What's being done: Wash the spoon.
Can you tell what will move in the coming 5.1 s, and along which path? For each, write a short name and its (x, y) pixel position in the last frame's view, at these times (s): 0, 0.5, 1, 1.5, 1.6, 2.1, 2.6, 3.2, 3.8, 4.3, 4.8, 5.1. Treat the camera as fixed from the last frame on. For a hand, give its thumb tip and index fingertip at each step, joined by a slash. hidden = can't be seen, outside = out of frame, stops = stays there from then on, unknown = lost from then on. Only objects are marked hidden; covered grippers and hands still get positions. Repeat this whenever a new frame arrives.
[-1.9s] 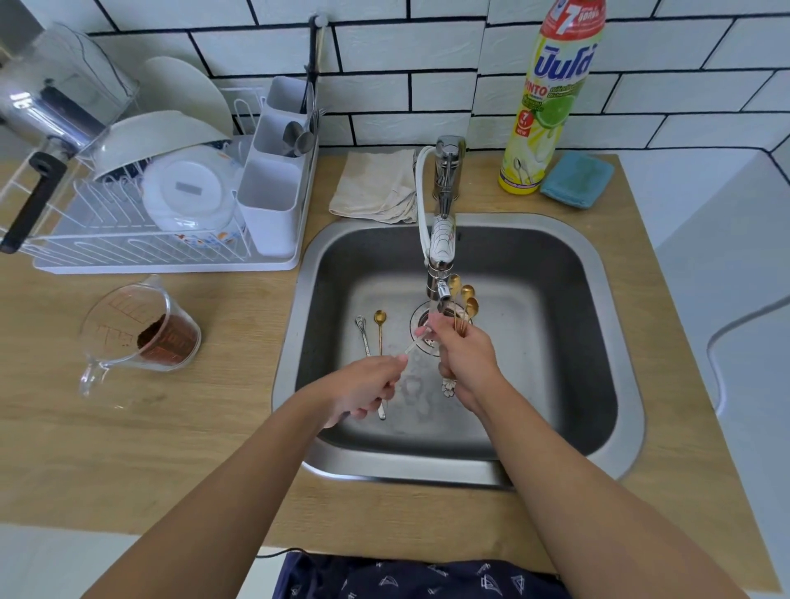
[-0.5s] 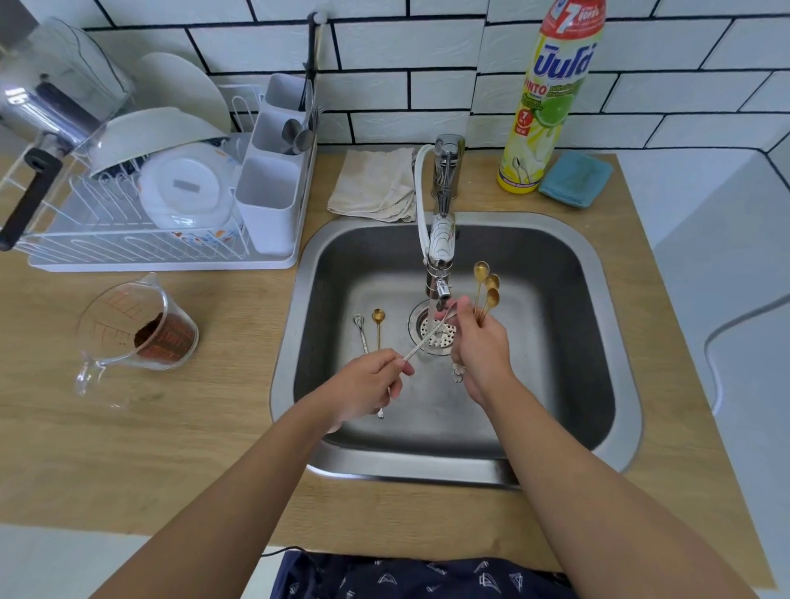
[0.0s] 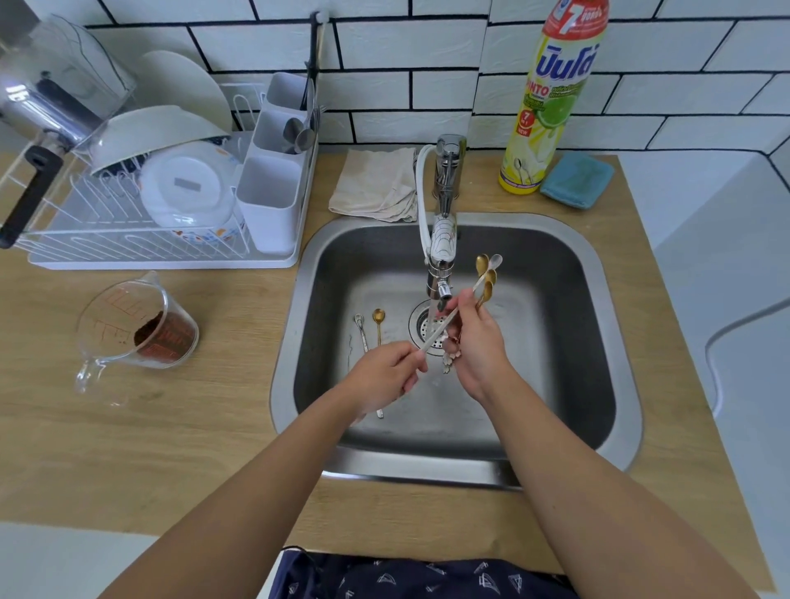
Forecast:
bunch of small spoons: (472, 309) (497, 315) (498, 322) (451, 335) (449, 334) (451, 336) (451, 339) (457, 335) (457, 327) (481, 326) (507, 333) (495, 334)
small silver spoon: (449, 316) (498, 310) (502, 314) hidden hidden hidden hidden hidden hidden hidden hidden hidden
small gold spoon with flower handle: (379, 338) (379, 338) (394, 336) (419, 361) (417, 362) (417, 351) (412, 345) (413, 350) (412, 353) (425, 343) (464, 321) (460, 318)
left hand: (418, 351)/(422, 372) (401, 348)/(389, 355) (382, 344)/(382, 340) (423, 357)/(425, 363) (421, 359)/(424, 365) (413, 352)/(419, 365) (409, 347)/(417, 355) (412, 352)/(416, 366) (415, 354)/(421, 367) (408, 354)/(420, 359) (433, 319)/(444, 328) (446, 323)/(442, 345)
right hand: (462, 292)/(447, 307) (494, 299)/(481, 310) (489, 310)/(482, 319) (419, 330)/(419, 335) (422, 322)/(417, 331) (431, 323)/(419, 326) (427, 319)/(416, 326) (434, 318)/(422, 323) (428, 316)/(427, 328) (466, 314)/(453, 320) (474, 319)/(473, 317) (464, 319)/(459, 320)

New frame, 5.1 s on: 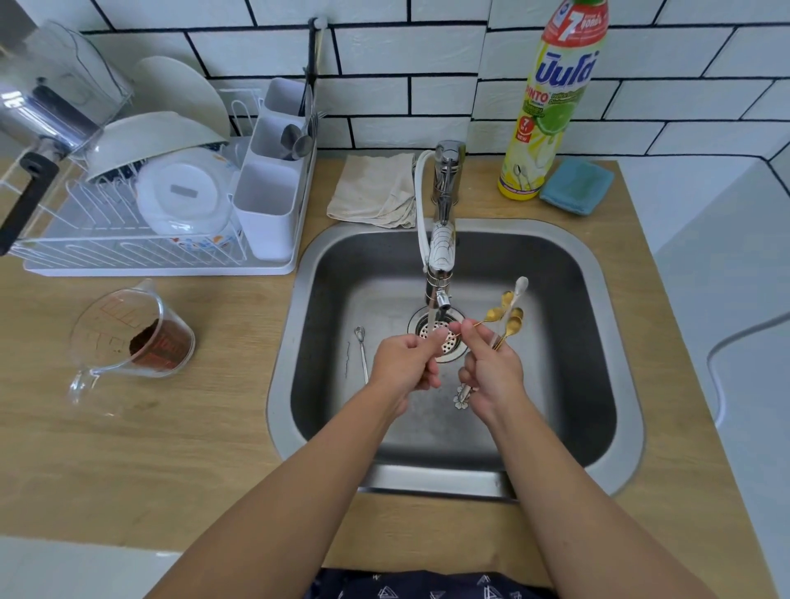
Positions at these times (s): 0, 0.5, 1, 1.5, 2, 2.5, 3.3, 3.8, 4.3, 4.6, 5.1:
bunch of small spoons: (495, 342) (499, 333) (498, 333) (468, 338) (451, 347) (473, 334) (460, 340) (452, 348) (472, 341) (509, 335) (499, 334)
small gold spoon with flower handle: (459, 329) (461, 327) (462, 327) (443, 332) (416, 343) (426, 341) (416, 350) (416, 352) (438, 347) (467, 319) (463, 323)
left hand: (445, 331)/(442, 353) (438, 328)/(447, 344) (434, 335)/(447, 350) (428, 345)/(438, 357) (408, 351)/(414, 369) (408, 348)/(415, 357) (407, 357)/(418, 377) (414, 360)/(410, 371) (420, 357)/(431, 366) (434, 323)/(441, 340) (433, 336)/(435, 331)
right hand: (463, 327)/(458, 327) (469, 317)/(471, 321) (468, 314)/(466, 323) (428, 331)/(433, 330) (412, 344)/(416, 341) (436, 320)/(439, 324) (422, 335)/(429, 332) (413, 342)/(414, 342) (442, 326)/(436, 336) (472, 316)/(468, 319) (461, 318)/(461, 317)

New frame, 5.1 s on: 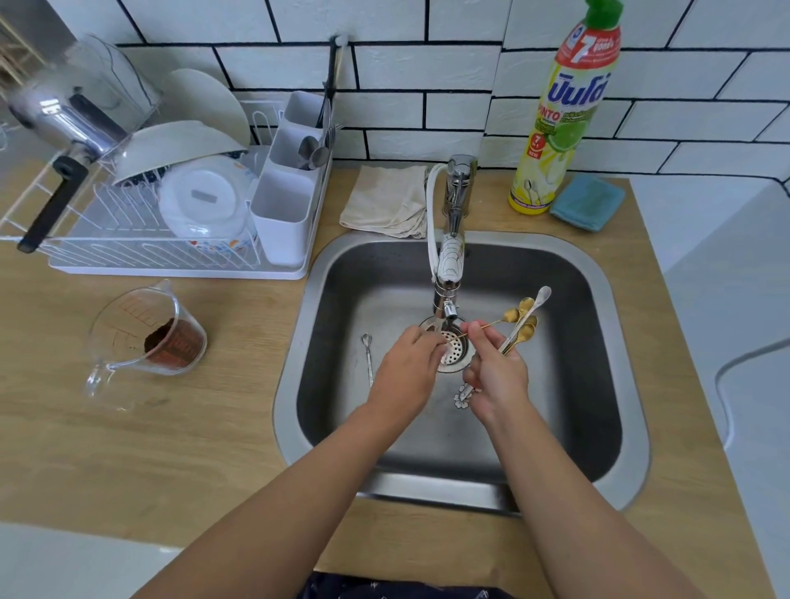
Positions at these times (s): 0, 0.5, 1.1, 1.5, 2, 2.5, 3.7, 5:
bunch of small spoons: (505, 346) (490, 345) (498, 346) (501, 347) (483, 355) (470, 339) (465, 345) (459, 346)
small gold spoon with flower handle: (469, 333) (456, 339) (493, 348) hidden hidden hidden hidden hidden
small silver spoon: (372, 380) (372, 380) (372, 380) (385, 372) (429, 362) (438, 362) (416, 386) (405, 400)
left hand: (440, 345)/(441, 340) (440, 367)/(443, 374) (431, 356)/(414, 371) (372, 372)/(369, 363) (416, 370)/(415, 374) (431, 360)/(435, 371) (419, 364)/(419, 380) (413, 358)/(409, 383)
right hand: (467, 328)/(468, 327) (454, 332)/(454, 330) (492, 323)/(481, 348) (496, 324)/(480, 345) (451, 339)/(456, 340) (451, 333)/(442, 338) (430, 339)/(433, 334) (432, 343)/(426, 345)

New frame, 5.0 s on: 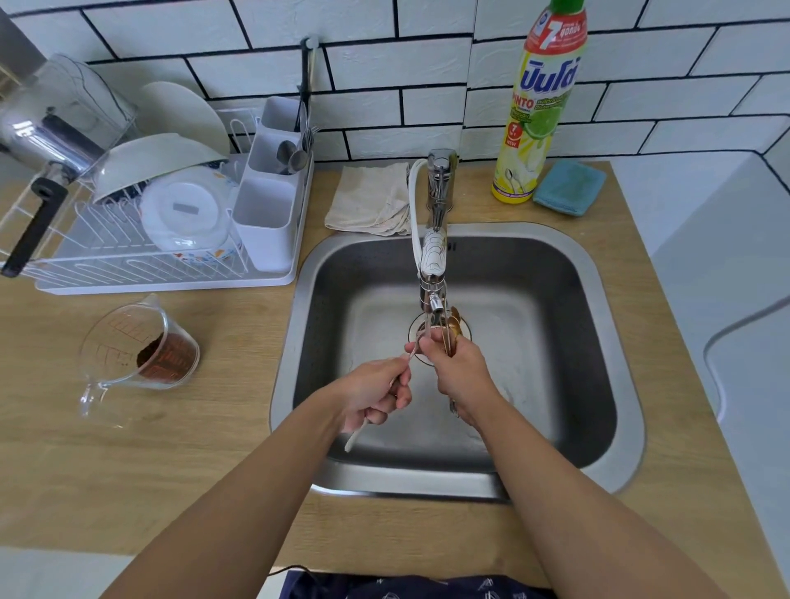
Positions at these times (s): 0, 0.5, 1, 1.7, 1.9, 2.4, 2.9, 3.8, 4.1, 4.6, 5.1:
bunch of small spoons: (452, 340) (460, 332) (552, 330) (497, 332) (470, 337) (481, 328) (451, 344) (518, 332) (526, 330) (503, 330) (471, 338)
small silver spoon: (389, 395) (396, 385) (478, 333) (459, 324) (431, 334) (419, 354) (405, 358) (469, 326) (475, 327) (453, 330) (414, 357)
left hand: (406, 354)/(404, 380) (420, 348)/(423, 374) (446, 341)/(459, 343) (437, 337)/(443, 356) (417, 344)/(422, 363) (411, 362)/(416, 381) (407, 340)/(400, 376) (441, 333)/(442, 347) (445, 338)/(451, 342) (433, 339)/(434, 360) (407, 362)/(412, 377)
right hand: (424, 339)/(419, 341) (436, 324)/(431, 334) (532, 312)/(526, 316) (456, 322)/(462, 323) (428, 332)/(436, 331) (440, 314)/(452, 312) (412, 339)/(419, 335) (490, 312)/(480, 317) (497, 311)/(486, 315) (470, 313)/(461, 317) (429, 328)/(434, 332)

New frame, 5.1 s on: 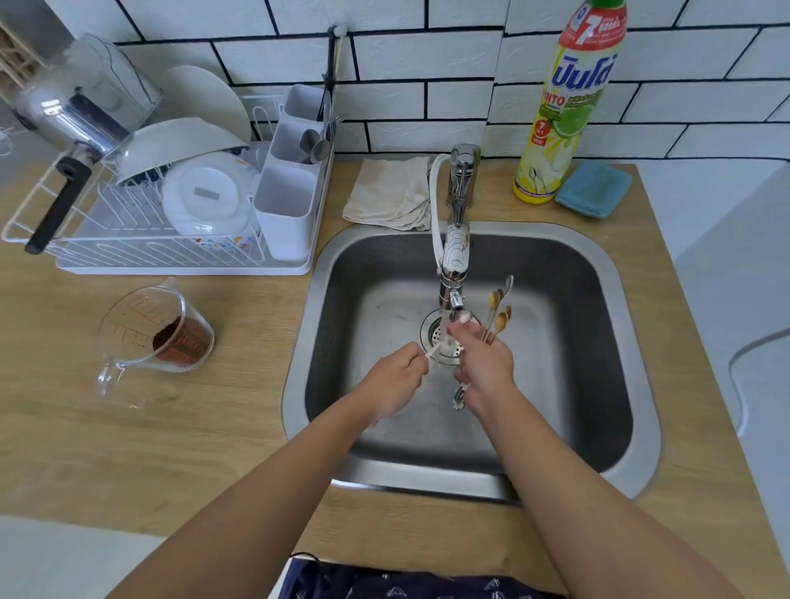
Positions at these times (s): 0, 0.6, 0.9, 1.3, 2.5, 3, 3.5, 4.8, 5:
bunch of small spoons: (486, 337) (472, 337) (470, 339) (475, 336) (468, 338) (514, 327) (522, 327) (461, 340) (452, 350)
small silver spoon: (428, 353) (404, 360) (403, 363) (413, 378) (400, 375) (463, 327) (478, 323) hidden hidden
left hand: (420, 358)/(425, 374) (396, 346)/(397, 384) (397, 348)/(394, 393) (421, 367)/(411, 396) (408, 362)/(398, 393) (458, 336)/(469, 351) (440, 351)/(446, 368) (471, 367)/(476, 364) (453, 366)/(447, 386)
right hand: (444, 325)/(449, 330) (439, 326)/(445, 326) (444, 329)/(437, 335) (446, 326)/(439, 331) (442, 325)/(433, 336) (490, 313)/(480, 316) (486, 317)/(481, 319) (453, 316)/(441, 348) (443, 330)/(426, 344)

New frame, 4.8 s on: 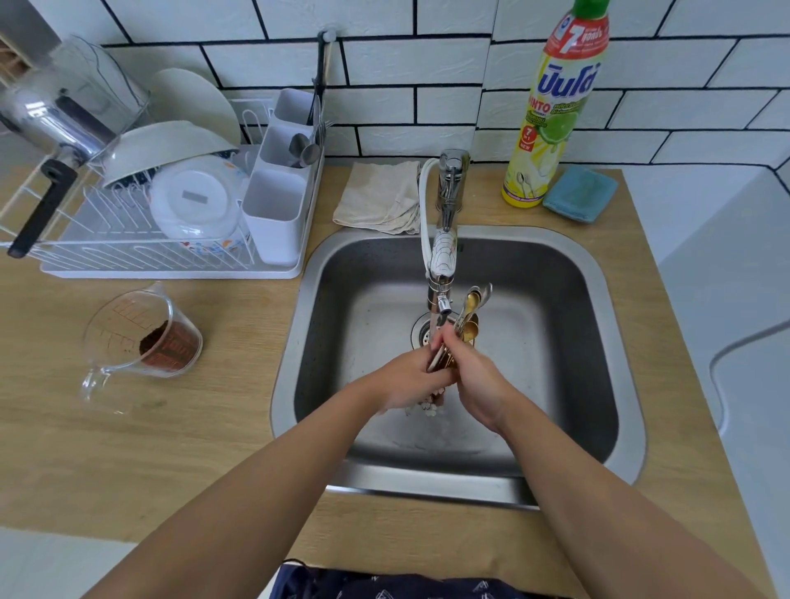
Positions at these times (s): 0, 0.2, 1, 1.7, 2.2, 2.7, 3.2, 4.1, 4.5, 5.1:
bunch of small spoons: (451, 343) (442, 353) (400, 359) (405, 367) (407, 367) (410, 372) (411, 358) (412, 348) (436, 336) (463, 327)
left hand: (461, 370)/(465, 367) (443, 369)/(437, 389) (413, 367)/(416, 383) (419, 376)/(426, 389) (418, 379)/(423, 393) (413, 379)/(422, 395) (404, 373)/(397, 383) (386, 359)/(392, 345) (442, 352)/(437, 362) (444, 332)/(450, 370)
right hand: (442, 319)/(430, 351) (432, 333)/(415, 347) (434, 333)/(428, 329) (427, 330)/(422, 334) (434, 323)/(426, 320) (442, 312)/(429, 319) (432, 316)/(423, 323) (445, 320)/(431, 318) (447, 321)/(445, 320) (470, 307)/(465, 309)

